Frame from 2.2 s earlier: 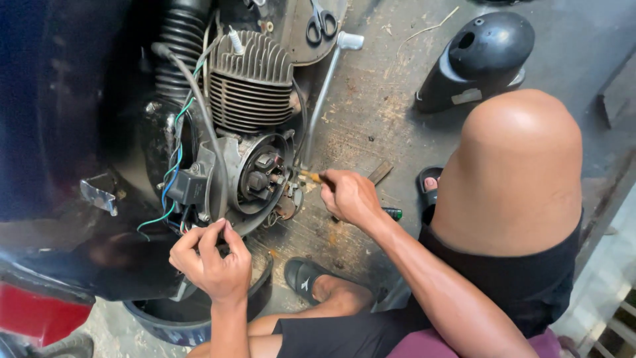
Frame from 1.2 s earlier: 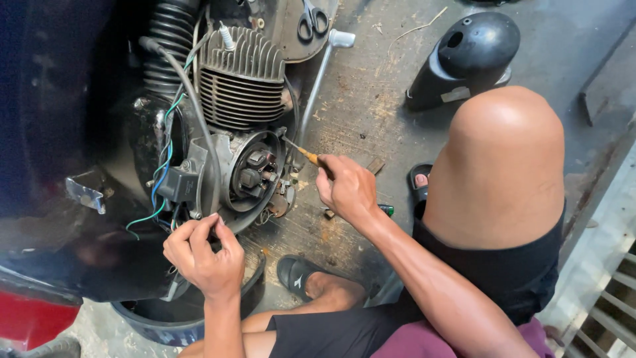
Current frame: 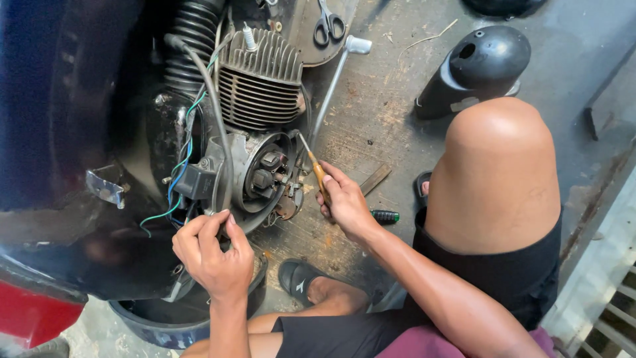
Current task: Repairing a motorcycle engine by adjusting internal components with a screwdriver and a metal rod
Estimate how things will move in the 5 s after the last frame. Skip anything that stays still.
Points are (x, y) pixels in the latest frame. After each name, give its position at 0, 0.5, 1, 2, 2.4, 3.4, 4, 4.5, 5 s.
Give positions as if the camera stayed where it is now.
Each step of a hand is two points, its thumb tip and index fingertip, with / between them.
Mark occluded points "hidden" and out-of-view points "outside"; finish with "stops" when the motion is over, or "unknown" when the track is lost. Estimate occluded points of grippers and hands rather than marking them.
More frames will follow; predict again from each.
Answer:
orange-handled screwdriver: (318, 171) (322, 167) (308, 174) (386, 152) (405, 160) stops
wooden-handled wire brush: (371, 183) (371, 183) (371, 183) (371, 183) (371, 183) (327, 174) (310, 171) (298, 179) (301, 169)
thick grey cable: (222, 131) (223, 129) (222, 138) (231, 155) (219, 157) (219, 149) (216, 143) (217, 143) (221, 136)
left hand: (228, 221)/(225, 212) (228, 221)/(225, 211) (235, 220)/(233, 212) (236, 211)/(235, 206) (224, 217)/(227, 210) (227, 213)/(219, 200) (225, 212)/(215, 200) (226, 211)/(216, 200) (228, 209)/(219, 197)
right hand: (328, 178)/(319, 162) (329, 178)/(324, 161) (308, 184)/(310, 165) (380, 170)/(389, 153) (353, 195)/(350, 186) (332, 162)/(331, 161) (333, 158)/(328, 145) (301, 217)/(305, 186) (306, 191)/(313, 162)

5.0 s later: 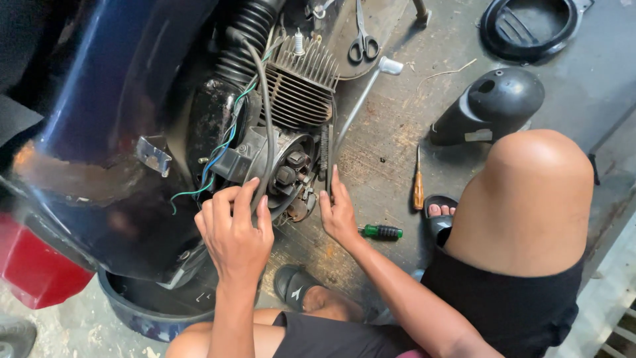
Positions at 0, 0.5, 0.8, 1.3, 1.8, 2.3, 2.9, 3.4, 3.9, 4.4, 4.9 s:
wooden-handled wire brush: (329, 167) (324, 172) (322, 177) (327, 169) (322, 185) (334, 194) (343, 195) (345, 200) (353, 194) (390, 165) (410, 57)
thick grey cable: (268, 121) (266, 129) (265, 133) (267, 126) (263, 130) (265, 125) (262, 124) (260, 126) (267, 127) (267, 136) (267, 136)
left hand: (263, 193)/(256, 180) (264, 205)/(254, 182) (262, 208)/(254, 185) (262, 202)/(255, 182) (259, 207)/(252, 188) (261, 199)/(255, 188) (251, 206)/(243, 188) (253, 199)/(246, 184) (268, 202)/(265, 186) (337, 182)/(336, 184) (338, 204)/(338, 206)
right hand: (324, 194)/(334, 166) (314, 201)/(328, 173) (312, 205)/(324, 178) (316, 197)/(329, 170) (318, 215)/(327, 188) (326, 221)/(339, 194) (334, 221)/(349, 196) (337, 221)/(353, 197) (345, 215)/(360, 193) (376, 172)/(396, 167) (397, 57)/(404, 66)

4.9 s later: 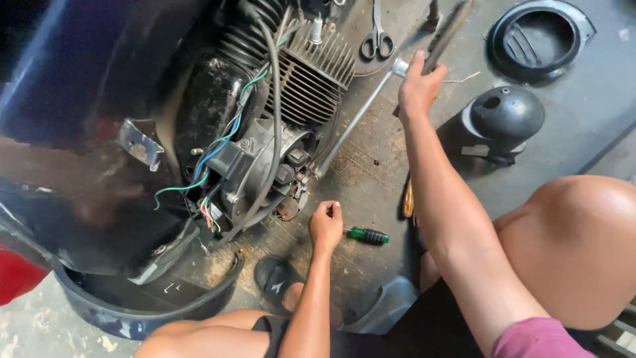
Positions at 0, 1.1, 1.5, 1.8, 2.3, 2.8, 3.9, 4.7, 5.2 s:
wooden-handled wire brush: (435, 55) (418, 66) (426, 67) (356, 155) (345, 162) (353, 161) (357, 185) (343, 188) (345, 172)
left hand: (337, 206)/(336, 207) (336, 204)/(337, 202) (331, 204)/(333, 203) (325, 206)/(326, 205) (329, 209)/(328, 209) (326, 215)/(327, 217) (293, 220)/(296, 220) (296, 227)/(298, 226) (297, 224)/(301, 224)
right hand: (421, 53)/(426, 64) (408, 67)/(413, 77) (423, 66)/(416, 69) (359, 162)/(360, 154) (343, 164)/(343, 155) (359, 168)/(355, 161) (354, 187)/(354, 193) (337, 180)/(336, 175) (341, 170)/(338, 154)

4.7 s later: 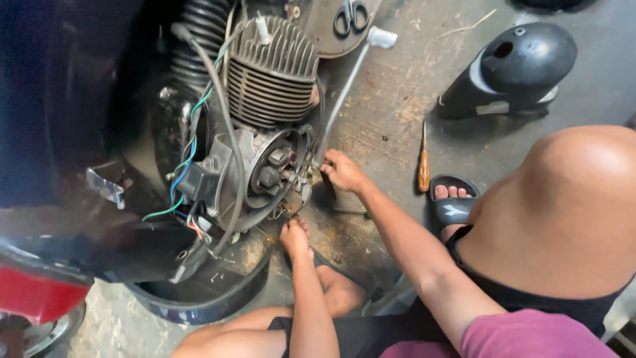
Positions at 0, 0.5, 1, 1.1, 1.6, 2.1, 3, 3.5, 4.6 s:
wooden-handled wire brush: (329, 175) (328, 159) (326, 157) (325, 161) (327, 169) (325, 165) (332, 162) (334, 148) (348, 101)
left hand: (295, 218)/(298, 216) (295, 216)/(300, 214) (305, 207)/(310, 204) (305, 208)/(310, 204) (305, 209)/(310, 207) (306, 210)/(311, 208) (306, 191)/(307, 191) (302, 140)/(300, 131) (310, 120)/(295, 108)
right hand: (321, 169)/(320, 163) (322, 158)/(319, 141) (318, 146)/(327, 153) (318, 147)/(329, 159) (318, 154)/(330, 164) (319, 153)/(332, 159) (330, 141)/(336, 157) (343, 130)/(337, 138) (320, 90)/(350, 98)

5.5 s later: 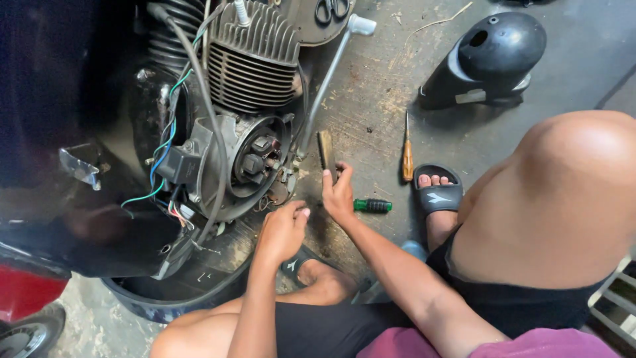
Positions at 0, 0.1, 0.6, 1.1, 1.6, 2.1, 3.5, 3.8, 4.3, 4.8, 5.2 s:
wooden-handled wire brush: (329, 167) (332, 170) (331, 169) (334, 143) (326, 133) (321, 142) (316, 142) (319, 142) (316, 141) (318, 140) (322, 156)
left hand: (304, 214)/(304, 207) (299, 215)/(298, 208) (295, 204)/(293, 194) (298, 172)/(291, 165) (295, 165)/(292, 165) (293, 164)/(291, 165) (294, 164)/(271, 183) (291, 161)/(274, 180) (290, 180)/(285, 164) (290, 184)/(294, 157) (288, 184)/(292, 159)
right hand: (328, 171)/(338, 163) (329, 177)/(340, 168) (334, 164)/(334, 163) (318, 141)/(336, 136) (304, 133)/(326, 121) (300, 138)/(320, 133) (291, 138)/(310, 146) (293, 138)/(311, 147) (290, 135)/(308, 144) (291, 135)/(310, 142) (315, 149)/(319, 144)

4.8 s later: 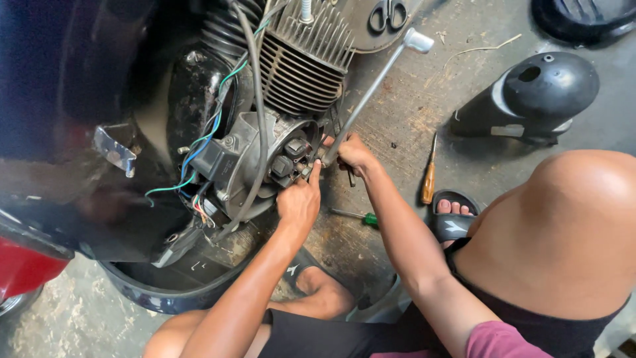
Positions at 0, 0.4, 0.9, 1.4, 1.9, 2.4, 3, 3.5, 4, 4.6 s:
wooden-handled wire brush: (345, 147) (345, 164) (338, 150) (335, 138) (331, 137) (362, 163) (347, 165) (356, 182) (336, 184) (334, 171)
left hand: (307, 187)/(315, 161) (304, 187)/(312, 162) (304, 186)/(313, 163) (307, 187)/(313, 163) (305, 187)/(313, 162) (304, 185)/(313, 161) (302, 184)/(312, 159) (307, 210)/(300, 177) (305, 215)/(302, 197) (303, 216)/(298, 213)
right hand: (318, 137)/(335, 148) (339, 156)/(342, 151) (339, 155)/(341, 150) (352, 137)/(333, 128) (350, 131)/(335, 126) (346, 149)/(342, 144) (352, 174)/(352, 160) (354, 188)/(370, 170) (330, 195)/(345, 180) (329, 186)/(342, 173)

